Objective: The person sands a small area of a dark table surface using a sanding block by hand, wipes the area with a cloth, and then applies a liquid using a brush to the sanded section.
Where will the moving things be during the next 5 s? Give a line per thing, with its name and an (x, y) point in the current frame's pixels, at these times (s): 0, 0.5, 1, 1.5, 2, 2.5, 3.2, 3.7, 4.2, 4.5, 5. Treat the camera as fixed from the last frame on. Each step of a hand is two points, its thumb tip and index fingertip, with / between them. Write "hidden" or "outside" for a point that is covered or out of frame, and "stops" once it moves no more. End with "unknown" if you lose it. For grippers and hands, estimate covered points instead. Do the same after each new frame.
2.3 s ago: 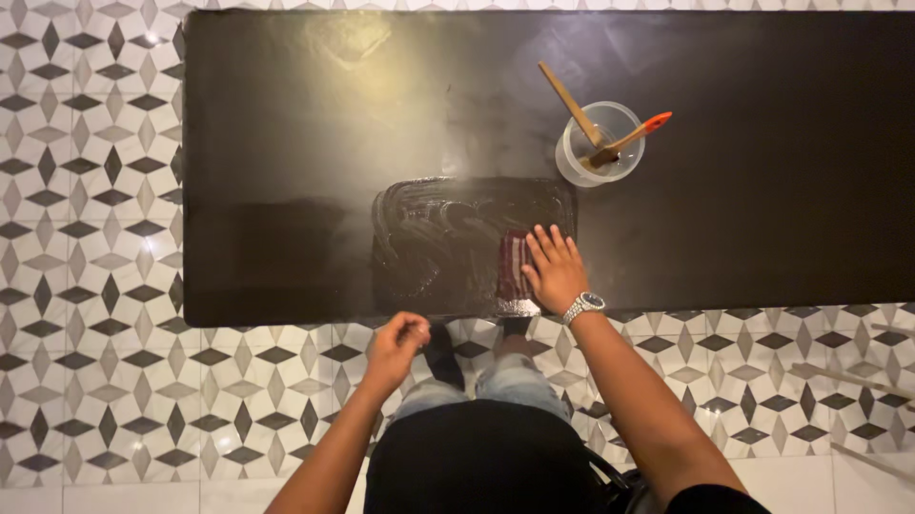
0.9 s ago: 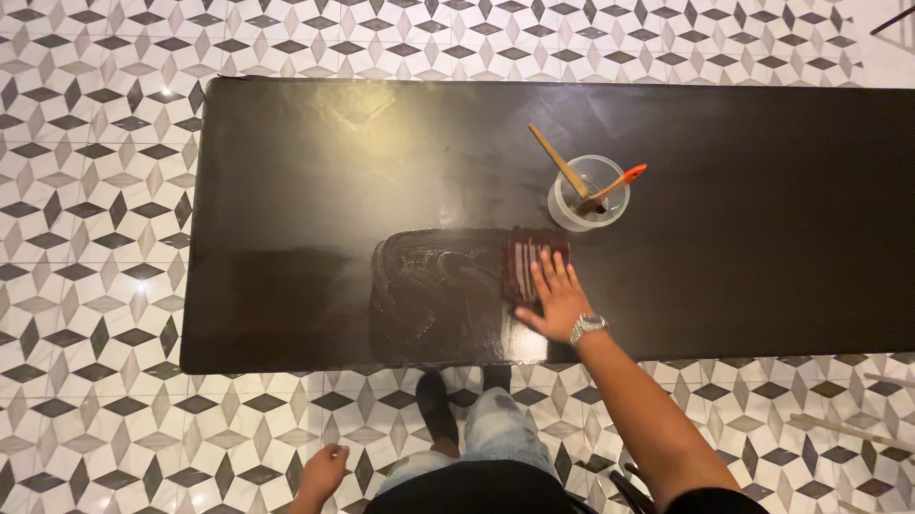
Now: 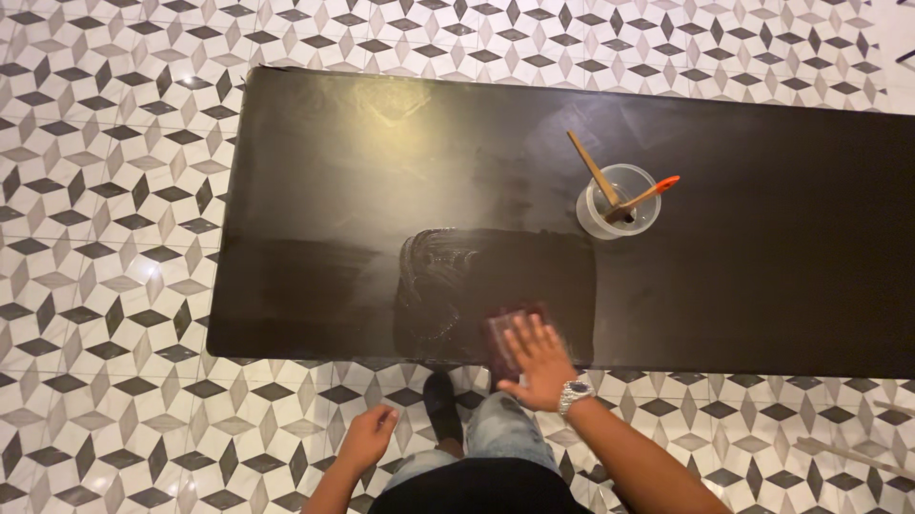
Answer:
folded maroon checked cloth: (518, 337) (473, 290) (514, 254) (495, 316) (404, 319) (461, 240) (454, 276) (477, 314) (548, 356) (517, 258) (551, 336)
left hand: (396, 413)/(394, 412) (389, 361)/(385, 359) (384, 379)/(384, 357) (381, 388)/(383, 358) (369, 369)/(368, 356) (375, 392)/(374, 385) (492, 305)/(459, 270) (508, 362)/(488, 314) (562, 410)/(558, 355) (545, 304)/(526, 258) (558, 386)/(555, 332)
right hand: (498, 386)/(507, 329) (449, 330)/(469, 276) (477, 288)/(505, 242) (476, 364)/(481, 309) (395, 370)/(391, 313) (428, 279)/(453, 230) (566, 379)/(577, 353) (631, 363)/(643, 339) (644, 351)/(651, 325) (645, 351)/(654, 324) (654, 349)/(662, 322)

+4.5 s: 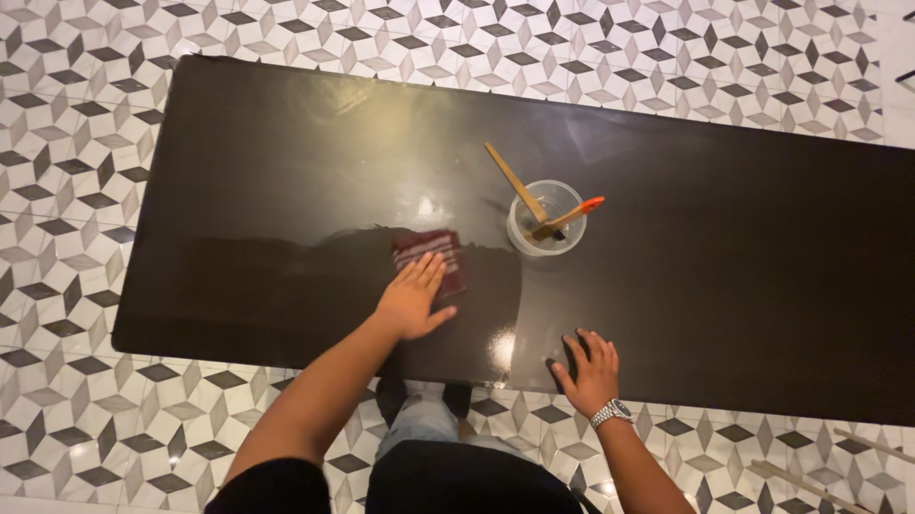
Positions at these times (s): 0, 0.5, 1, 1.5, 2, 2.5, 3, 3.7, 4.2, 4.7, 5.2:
folded maroon checked cloth: (429, 263) (455, 344) (503, 310) (500, 270) (508, 353) (511, 345) (373, 323) (354, 317) (453, 280) (336, 276) (441, 353)
left hand: (452, 312)/(440, 263) (453, 395)/(460, 340) (507, 359)/(509, 306) (515, 315)/(509, 265) (518, 408)/(517, 352) (516, 406)/(519, 351) (424, 363)/(384, 318) (402, 357)/(363, 312) (464, 337)/(465, 284) (385, 311)/(350, 270) (440, 419)/(450, 360)
right hand: (555, 366)/(568, 339) (562, 364)/(575, 337) (562, 365)/(577, 337) (562, 367)/(577, 338) (564, 363)/(580, 335) (564, 362)/(580, 335) (567, 351)/(586, 331) (549, 366)/(582, 337) (549, 369)/(572, 340) stops

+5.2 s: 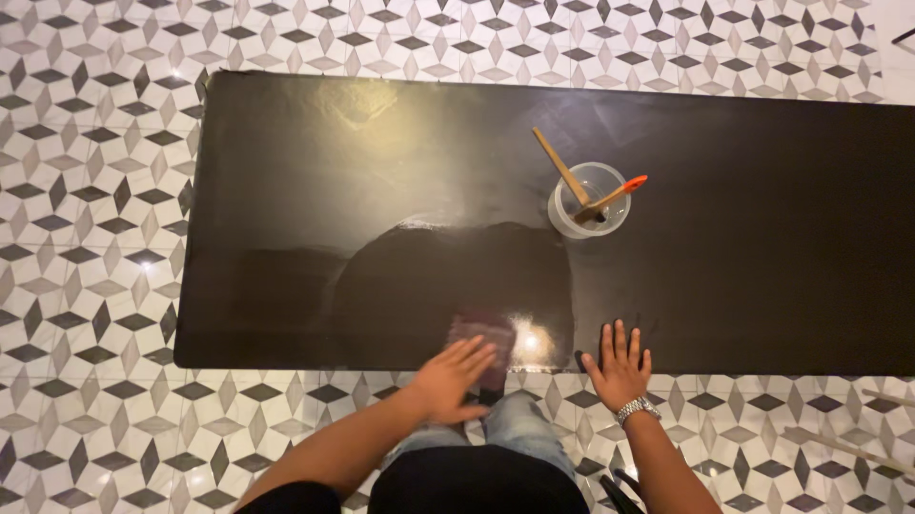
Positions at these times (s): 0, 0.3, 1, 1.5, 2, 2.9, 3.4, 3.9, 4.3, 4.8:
folded maroon checked cloth: (480, 347) (416, 273) (458, 313) (542, 342) (431, 249) (473, 276) (421, 267) (434, 332) (487, 278) (508, 347)
left hand: (486, 411)/(490, 353) (440, 323)/(430, 273) (470, 364)/(470, 313) (542, 403)/(549, 348) (470, 291)/(442, 249) (498, 325)/(485, 278) (456, 312)/(438, 269) (453, 376)/(444, 328) (519, 331)/(499, 282) (538, 400)/(525, 348)

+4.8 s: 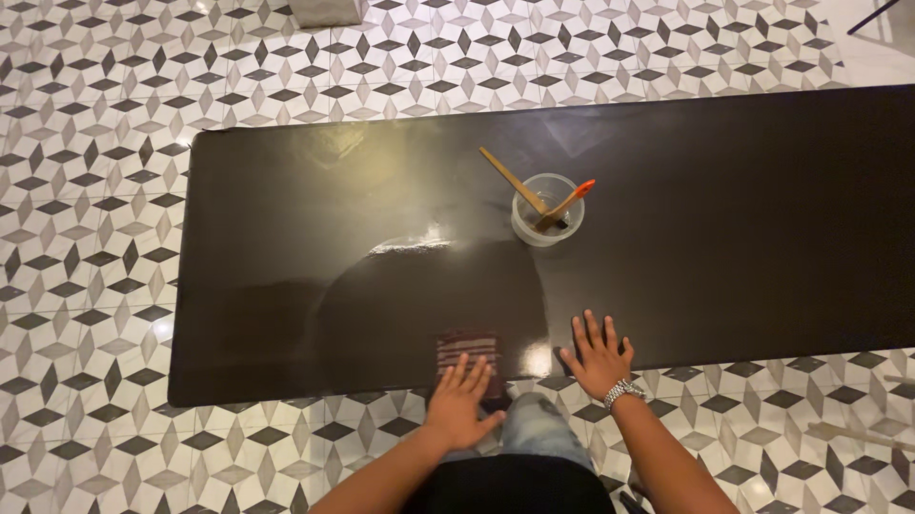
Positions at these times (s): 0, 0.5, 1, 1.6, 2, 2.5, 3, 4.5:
folded maroon checked cloth: (467, 364) (524, 341) (526, 320) (516, 271) (532, 309) (521, 290) (410, 280) (425, 279)
left hand: (501, 414)/(485, 364) (563, 387)/(540, 339) (564, 372)/(539, 321) (557, 313)/(531, 271) (574, 364)/(548, 312) (558, 335)/(534, 290) (453, 312)/(424, 278) (464, 316)/(440, 281)
right hand: (562, 353)/(578, 318) (592, 334)/(600, 301) (592, 333)/(602, 299) (593, 335)/(603, 301) (594, 336)/(605, 301) (592, 339)/(603, 306) (598, 337)/(611, 306) (587, 368)/(603, 330)

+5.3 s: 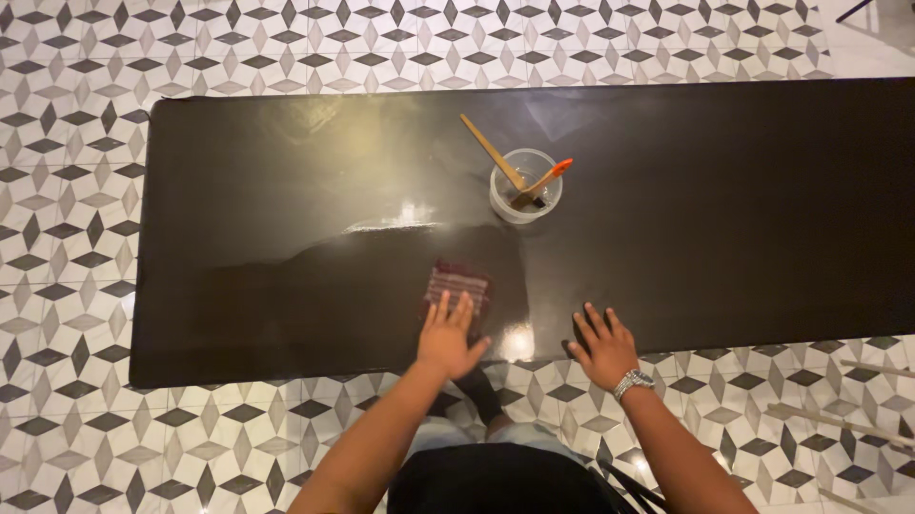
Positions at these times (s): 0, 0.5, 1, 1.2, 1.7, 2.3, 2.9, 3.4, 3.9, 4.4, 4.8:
folded maroon checked cloth: (457, 293) (501, 302) (515, 322) (448, 268) (453, 314) (411, 336) (338, 342) (452, 290) (422, 323) (417, 310) (422, 253)
clear round plastic tub: (525, 187) (525, 187) (525, 187) (525, 187) (525, 187) (525, 187) (525, 187) (525, 187) (525, 187) (504, 183) (582, 190)
long wooden-handled brush: (495, 153) (495, 153) (495, 153) (495, 153) (495, 153) (495, 153) (495, 153) (495, 153) (495, 153) (466, 158) (548, 163)
left hand: (486, 341)/(467, 298) (530, 351)/(511, 303) (542, 385)/(518, 329) (493, 310)/(462, 269) (389, 381)/(373, 353) (324, 373)/(318, 350) (350, 364)/(345, 344) (394, 373)/(395, 350) (438, 359)/(440, 350) (428, 351)/(425, 341) (391, 248)/(396, 240)
right hand: (572, 343)/(577, 316) (564, 358)/(578, 321) (565, 357)/(575, 321) (564, 359)/(574, 322) (455, 350)/(463, 313) (427, 392)/(424, 338) (374, 409)/(371, 355) (445, 360)/(459, 305) (495, 317)/(492, 296) (522, 216)/(525, 209) (606, 224)/(606, 216)

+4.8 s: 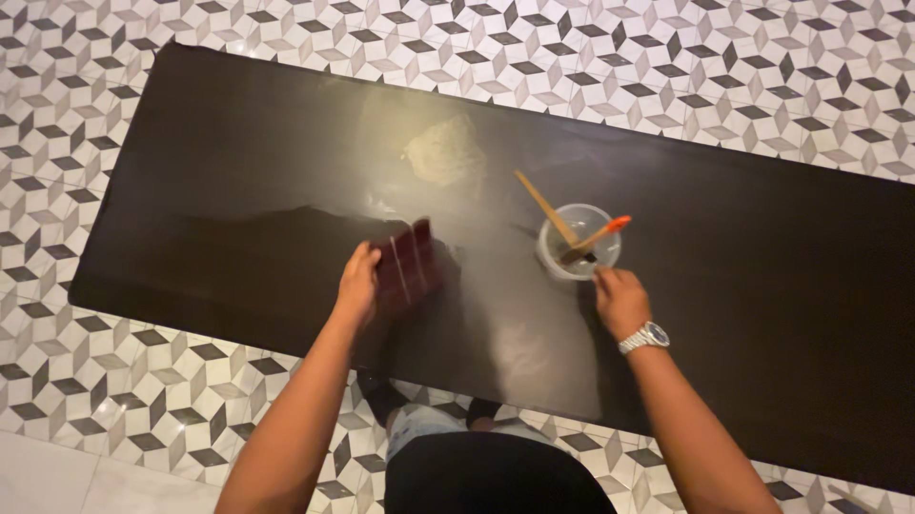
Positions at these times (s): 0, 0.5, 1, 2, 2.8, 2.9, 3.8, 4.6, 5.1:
folded maroon checked cloth: (406, 266) (466, 201) (468, 203) (475, 212) stops
clear round plastic tub: (579, 243) (616, 254) (608, 240) (606, 237) (607, 239) (601, 240) (605, 229) stops
long wooden-handled brush: (549, 211) (590, 217) (583, 203) (577, 202) (580, 204) (575, 202) (661, 254) (630, 270) (641, 296)
left hand: (379, 252)/(387, 245) (450, 166)/(446, 167) (447, 206)/(439, 189) (467, 243)/(469, 230) (486, 315)/(483, 307) (485, 345)/(481, 342) (526, 401)/(515, 392) (561, 255)/(562, 245) (526, 358)/(529, 347)
right hand: (597, 279)/(599, 271) (630, 293)/(636, 287) (621, 279)/(627, 273) (623, 272)/(630, 268) (623, 275)/(630, 272) (614, 274)/(620, 271) (653, 245)/(653, 242) (628, 274)/(625, 262) (645, 306)/(646, 287)

